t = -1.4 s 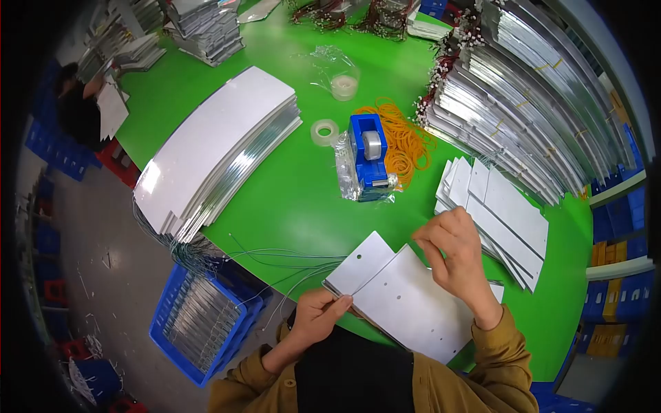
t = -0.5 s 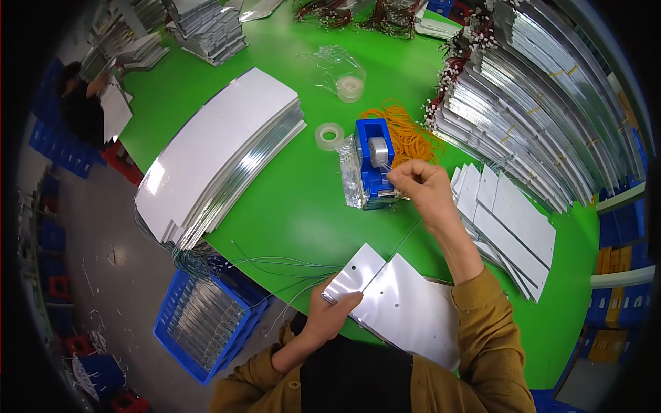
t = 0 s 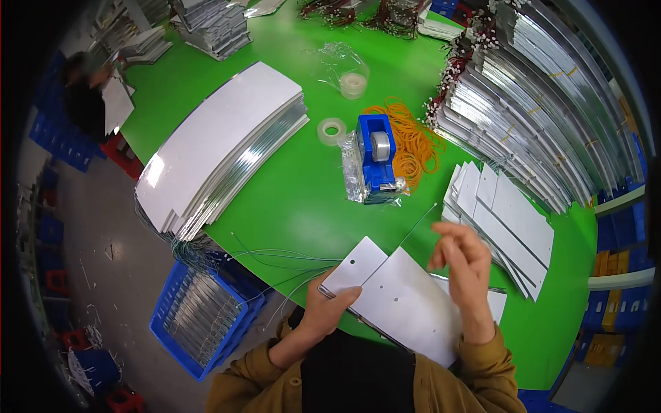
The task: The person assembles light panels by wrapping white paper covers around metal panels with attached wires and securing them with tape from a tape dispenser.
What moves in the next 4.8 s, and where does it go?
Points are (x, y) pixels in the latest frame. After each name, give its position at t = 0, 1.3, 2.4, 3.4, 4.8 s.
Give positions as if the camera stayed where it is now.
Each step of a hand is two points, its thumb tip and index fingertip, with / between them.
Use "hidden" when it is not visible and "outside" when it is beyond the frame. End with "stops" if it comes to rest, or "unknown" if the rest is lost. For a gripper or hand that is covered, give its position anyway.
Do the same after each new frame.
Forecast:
white light panel with wire: (403, 301) (385, 289) (388, 297) (388, 297) (500, 213)
white light panel with wire: (494, 305) (494, 305) (494, 305) (494, 305) (437, 321)
left hand: (354, 291)/(357, 273) (342, 271)/(344, 258) (346, 278)/(348, 265) (343, 279)/(347, 266) (362, 289)/(373, 286)
right hand: (440, 247)/(432, 234) (365, 252)/(392, 223) (369, 267)/(377, 238) (378, 251)/(377, 240) (351, 294)/(346, 286)

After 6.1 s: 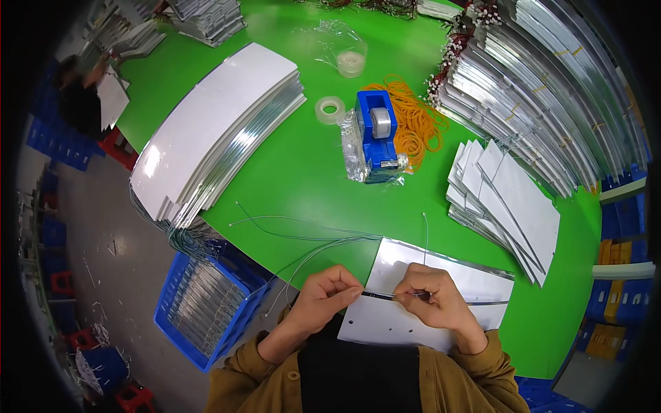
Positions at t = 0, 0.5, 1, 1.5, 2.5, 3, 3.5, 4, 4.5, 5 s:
white light panel with wire: (413, 322) (412, 321) (409, 312) (407, 308) (412, 317) (411, 317) (415, 320) (454, 276) (420, 275) (418, 283)
strip of clear tape: hidden hidden hidden (390, 172) (372, 287) (377, 289) (367, 293) hidden hidden hidden
left hand: (357, 292)/(357, 291) (363, 296)/(370, 298) (355, 279)/(363, 280) (355, 272)/(362, 275) (358, 282)/(364, 290) (365, 289)/(365, 297) (357, 297)/(359, 297) (348, 275)/(354, 277) (356, 283)/(363, 297) (363, 291)/(363, 300)
right hand: (403, 300)/(402, 301) (408, 296)/(403, 296) (406, 156)/(407, 156) (398, 178)/(400, 181) (391, 297)/(373, 286) (403, 286)/(401, 268) (380, 298)/(380, 294) (437, 279)/(441, 276) (374, 298)/(378, 295) (378, 281)/(378, 280)

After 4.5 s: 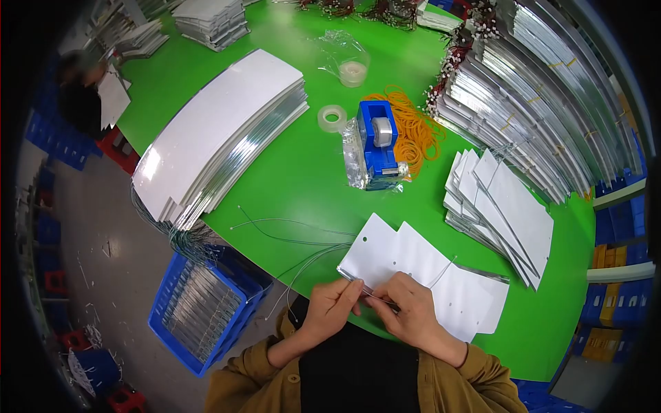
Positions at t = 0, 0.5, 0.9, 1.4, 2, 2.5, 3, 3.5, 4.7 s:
white light panel with wire: (418, 279) (419, 287) (413, 283) (412, 292) (404, 290) (405, 289) (399, 286) (399, 288) (399, 296)
strip of clear tape: hidden hidden hidden hidden (387, 157) (402, 175) (392, 254) (369, 267) hidden
left hand: (358, 286)/(364, 300) (364, 294)/(364, 303) (361, 289)/(360, 298) (353, 287)/(355, 279) (350, 279)/(351, 257) (352, 279)/(353, 256) (351, 280)/(352, 256) (352, 280)/(353, 262) (358, 282)/(355, 268)
right hand: (375, 301)/(379, 298) (379, 284)/(380, 283) (378, 284)/(376, 280) (415, 230)/(413, 226) (392, 163)/(391, 163) (409, 182)/(412, 184) (414, 274)/(395, 257) (387, 285)/(370, 269) (377, 269)/(392, 232)

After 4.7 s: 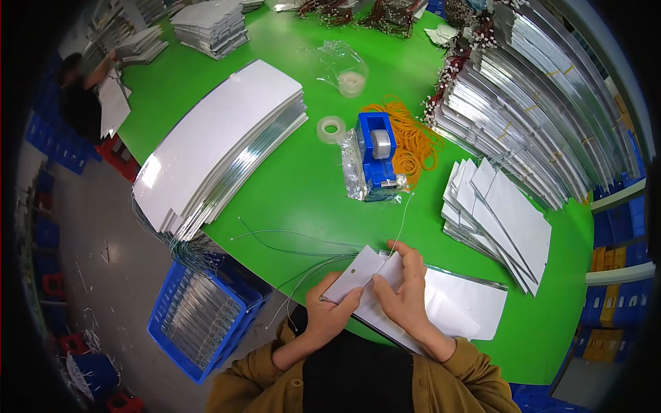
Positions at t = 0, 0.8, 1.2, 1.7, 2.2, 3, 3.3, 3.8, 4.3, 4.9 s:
white light panel with wire: (398, 305) (483, 245) (515, 221) stops
white light panel with wire: (465, 305) (465, 305) (443, 297) (433, 329) (415, 338) (408, 316) (406, 317) (406, 319) (412, 324) (412, 325)
strip of clear tape: hidden hidden hidden hidden hidden hidden (386, 173) (402, 209) (372, 287) (368, 298)
left hand: (358, 292)/(355, 278) (353, 289)/(359, 274) (355, 289)/(363, 275) (353, 292)/(364, 286) (361, 312)/(372, 310) (355, 294)/(362, 296) (355, 294)/(362, 296) (354, 291)/(362, 293) (357, 295)/(366, 298) (361, 298)/(364, 305)
right hand: (376, 279)/(391, 243) (487, 200)/(485, 197) (392, 286)/(410, 256) (385, 306)/(393, 291) (399, 309)/(397, 308) (413, 189)/(414, 189) (392, 178)/(394, 179) (414, 209)/(414, 215) (394, 301)/(374, 295) (382, 310)/(366, 297)

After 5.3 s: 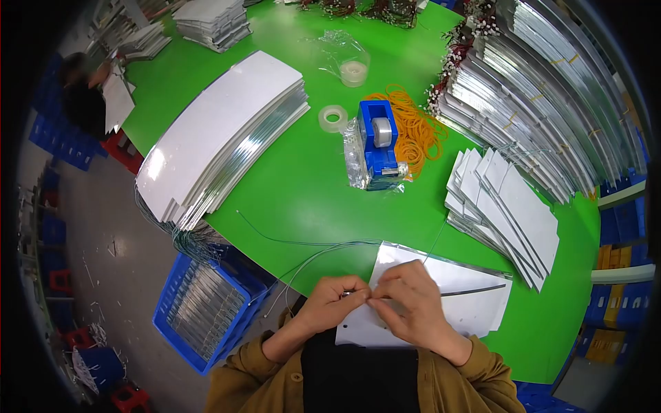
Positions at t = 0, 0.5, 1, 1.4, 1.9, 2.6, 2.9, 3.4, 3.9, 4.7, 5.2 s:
white light panel with wire: (413, 320) (414, 321) (419, 285) (414, 278) (410, 291) (404, 293) (403, 289) (402, 290) (397, 286) (395, 292) (520, 222)
strip of clear tape: hidden hidden hidden hidden hidden hidden hidden (416, 192) (373, 268) hidden hidden
left hand: (366, 296)/(368, 299) (356, 305)/(357, 302) (359, 302)/(360, 308) (350, 286)/(352, 295) (357, 292)/(358, 297) (356, 274)/(357, 264) (354, 275)/(355, 268) (352, 277)/(353, 266) (351, 277)/(352, 261) (352, 279)/(353, 267) (390, 337)/(412, 331)
right hand: (385, 293)/(383, 283) (382, 302)/(380, 298) (382, 307)/(382, 302) (369, 303)/(370, 300) (372, 289)/(373, 291) (412, 219)/(406, 214) (406, 164)/(404, 160) (418, 195)/(417, 197) (395, 284)/(376, 269) (400, 253)/(412, 231) (536, 172)/(542, 164)

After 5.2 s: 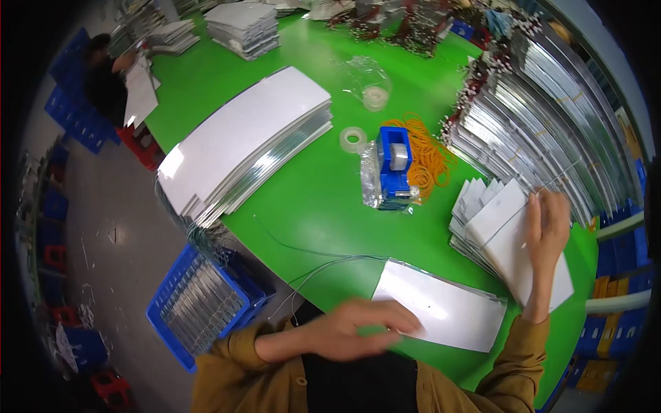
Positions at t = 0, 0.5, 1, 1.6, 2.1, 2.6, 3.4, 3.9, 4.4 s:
white light panel with wire: (439, 307) (410, 317) (472, 309) (397, 329) (429, 334) (426, 324) (407, 313) (407, 317) (412, 318)
strip of clear tape: hidden hidden hidden hidden hidden hidden (401, 185) (420, 224) (376, 294)
left hand: (393, 339)/(414, 335) outside outside (359, 301)/(367, 300) (378, 316)/(379, 321) (375, 312)/(380, 316) (359, 294)/(366, 297) (358, 292)/(365, 299) (364, 300)/(372, 304)
right hand: (533, 200)/(539, 193) (397, 297)/(419, 270) (504, 265)/(497, 264) (398, 311)/(401, 307) (395, 308)/(388, 304) (406, 309)/(406, 309) (407, 186)/(409, 191) (430, 226)/(428, 231) (397, 304)/(379, 295)

